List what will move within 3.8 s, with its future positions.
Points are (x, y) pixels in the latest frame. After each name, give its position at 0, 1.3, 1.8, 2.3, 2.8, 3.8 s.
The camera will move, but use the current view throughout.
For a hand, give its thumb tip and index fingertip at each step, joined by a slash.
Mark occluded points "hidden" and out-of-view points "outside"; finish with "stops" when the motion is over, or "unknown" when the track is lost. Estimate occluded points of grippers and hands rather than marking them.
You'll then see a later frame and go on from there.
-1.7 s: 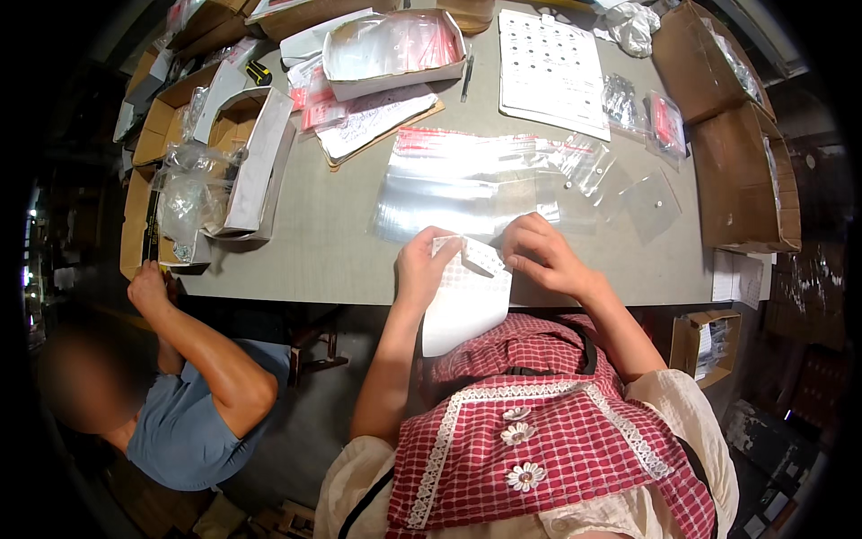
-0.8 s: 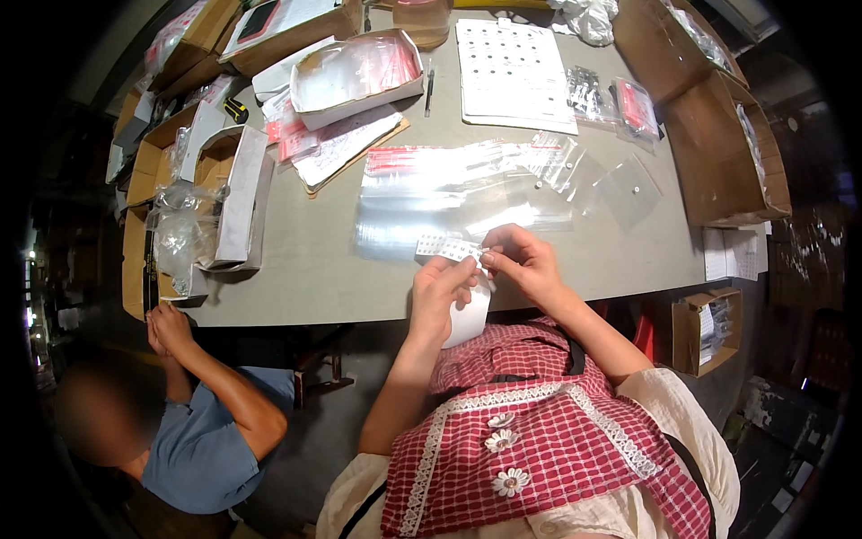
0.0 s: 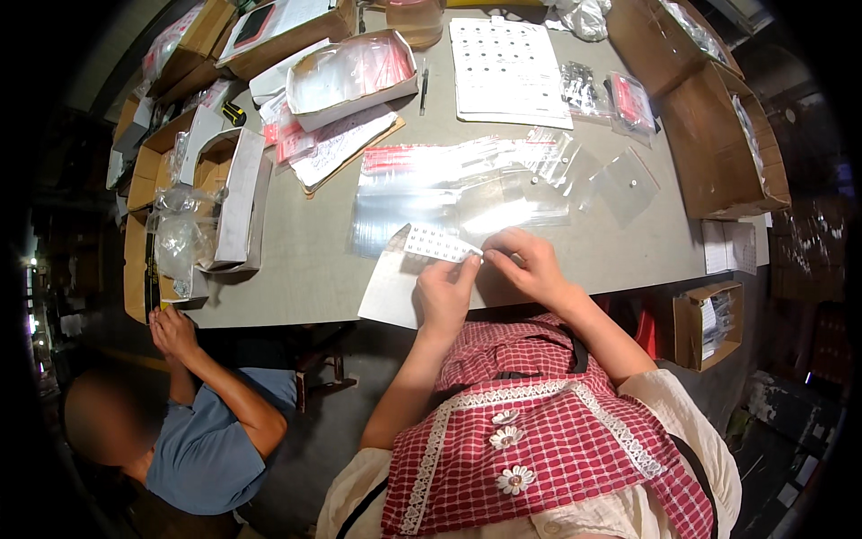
clear zip bags with red seals: (624, 187) (640, 189) (538, 200) (550, 177) (507, 228) (506, 249)
left hand: (474, 260)/(471, 255) (456, 262)/(454, 254) (455, 265)/(453, 261) (448, 258)/(445, 255) stops
right hand: (490, 254)/(488, 247) (631, 176)/(633, 162) (551, 175)/(543, 163) (556, 150)/(540, 138) (516, 183)/(503, 175) (507, 237)/(486, 240)

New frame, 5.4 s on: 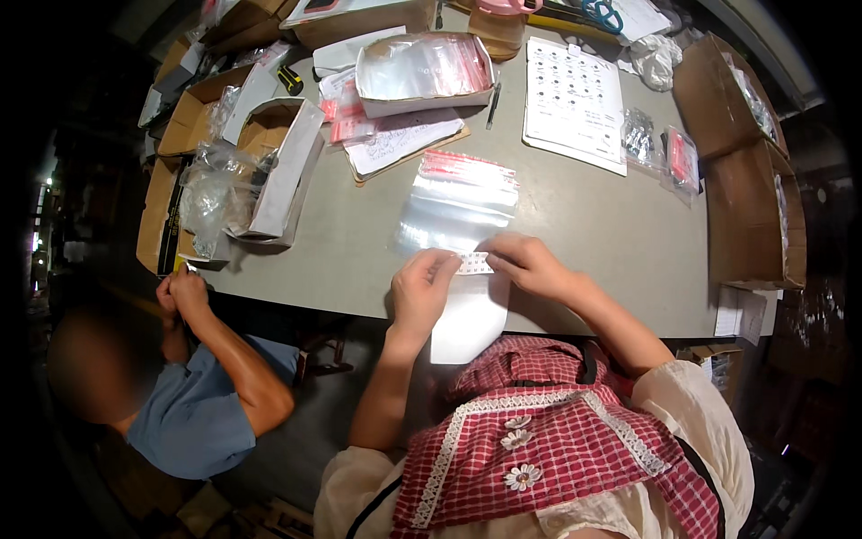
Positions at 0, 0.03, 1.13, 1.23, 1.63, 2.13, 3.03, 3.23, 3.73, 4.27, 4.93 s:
white sticker sheet: (469, 305) (468, 305) (462, 308) (462, 310) (467, 310) (468, 308) (485, 305) (486, 307) (482, 314) (483, 311) (492, 312)
clear zip bags with red seals: hidden hidden hidden hidden hidden hidden (566, 225) (611, 233) stops
left hand: (454, 260)/(451, 255) (454, 259)/(451, 255) (439, 254)/(438, 260) (438, 254)/(435, 261) (449, 257)/(443, 260) (441, 254)/(440, 257) (461, 255)/(459, 256) (466, 256)/(465, 253) (456, 264)/(464, 257) (454, 260)/(456, 256) (476, 261)/(478, 258)
right hand: (488, 262)/(482, 251) (487, 259)/(482, 248) (465, 261)/(466, 246) (466, 262)/(467, 250) (473, 258)/(472, 242) (474, 255)/(467, 243) (532, 204)/(538, 198) (513, 224)/(521, 216) (477, 275)/(473, 260) (489, 205)/(495, 195) (497, 267)/(492, 255)

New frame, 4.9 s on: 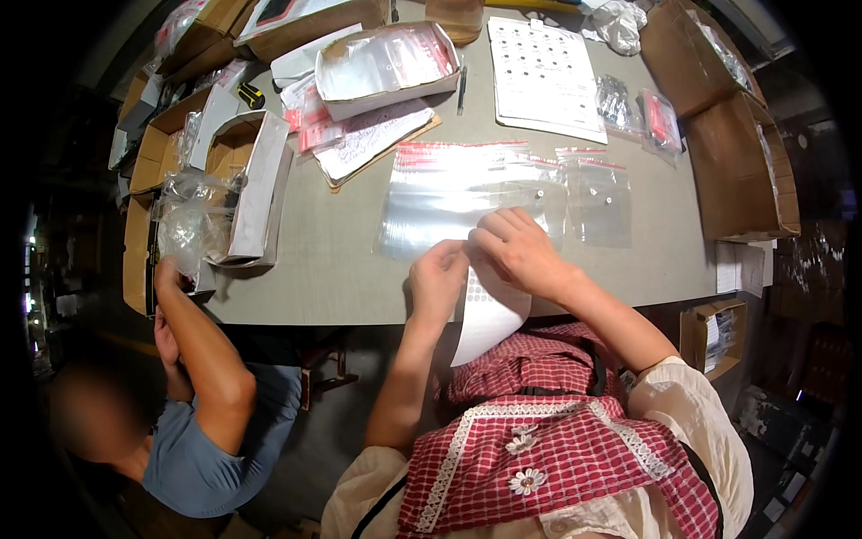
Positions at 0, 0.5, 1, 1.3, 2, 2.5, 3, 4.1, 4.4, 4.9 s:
clear zip bags with red seals: (599, 203) (599, 203) (599, 203) (599, 203) (599, 203) (599, 203) (599, 203) (625, 207) (606, 226) (537, 209)
right hand: (489, 254)/(482, 243) (490, 250)/(494, 237) (484, 257)/(488, 246) (489, 250)/(489, 244) (496, 256)/(497, 246) (515, 230)/(521, 221) (514, 191)/(515, 185) (621, 182)/(619, 166) (617, 213)/(611, 179) (534, 178)/(505, 162)

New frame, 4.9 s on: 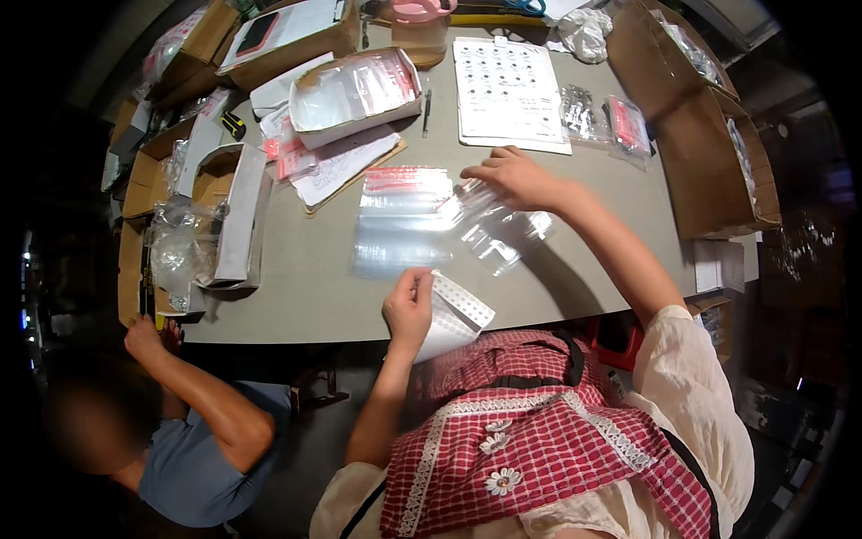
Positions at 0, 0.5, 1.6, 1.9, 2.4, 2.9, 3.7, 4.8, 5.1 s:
white sticker sheet: (451, 314) (456, 307) (450, 301) (464, 300) (455, 303) (453, 306) (447, 307) (442, 310) (443, 303)
clear zip bags with red seals: (501, 224) (367, 92) stops
clear zip bags with red seals: hidden hidden hidden hidden hidden hidden hidden (464, 218) (487, 212)
right hand: (498, 194)/(468, 180) (402, 78)/(399, 70) (461, 261)/(448, 259) (491, 265)/(473, 263) (495, 264)/(486, 257) (460, 284)/(459, 272) (457, 274)/(454, 262) (474, 213)/(479, 210) (454, 213)/(452, 207)

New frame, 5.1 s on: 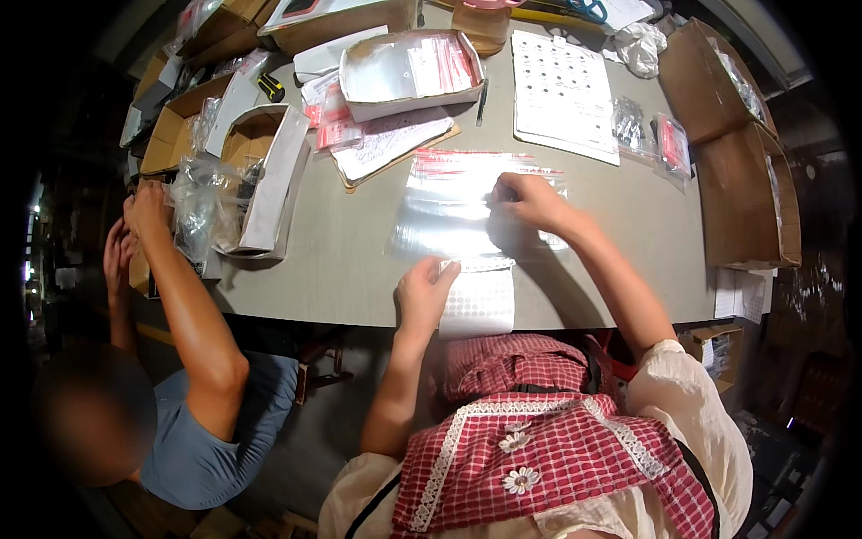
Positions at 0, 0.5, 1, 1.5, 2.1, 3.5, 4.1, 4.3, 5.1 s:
white sticker sheet: (477, 296) (478, 299) (492, 297) (494, 299) (492, 305) (490, 304) (480, 308) (481, 308) (486, 298)
clear zip bags with red seals: (535, 212) (556, 219) (593, 228) (604, 231) (634, 251) stops
left hand: (450, 266)/(446, 268) (454, 265)/(449, 263) (468, 268)/(469, 263) (468, 261)/(465, 263) (471, 259)/(468, 262) (469, 252)/(472, 257) (460, 259)/(471, 259) (463, 256)/(472, 258) (467, 252)/(471, 255)
right hand: (502, 207)/(499, 201) (524, 193)/(521, 188) (515, 202)/(507, 190) (532, 191)/(539, 177) (504, 272)/(499, 262) (489, 261)/(489, 245) (484, 275)/(479, 263) (484, 275)/(478, 264) (513, 209)/(513, 204)

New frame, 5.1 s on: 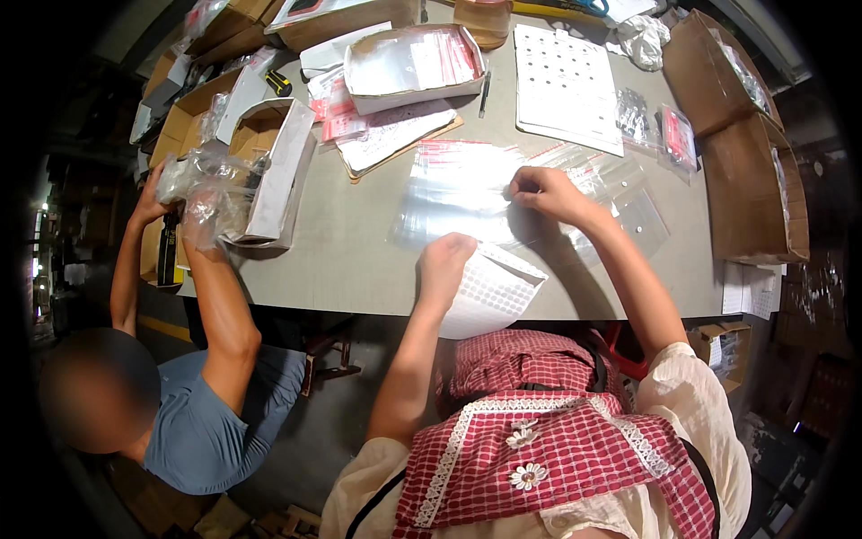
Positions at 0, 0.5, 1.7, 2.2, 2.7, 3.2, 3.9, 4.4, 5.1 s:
clear zip bags with red seals: (633, 229) (633, 229) (633, 229) (637, 240) (623, 214) (636, 224) (601, 200) (602, 221) (556, 197)
left hand: (470, 243)/(474, 246) (469, 242)/(472, 245) (469, 246)/(468, 248) (478, 249)/(478, 249) (475, 251)/(475, 250) (479, 251)/(478, 251) stops
right hand: (515, 199)/(516, 194) (524, 184)/(537, 172) (510, 190)/(517, 165) (649, 223)/(654, 216) (626, 175)/(617, 149) (618, 209)/(612, 189) (581, 163)/(567, 146) (596, 199)/(582, 176) (533, 160)/(516, 148)

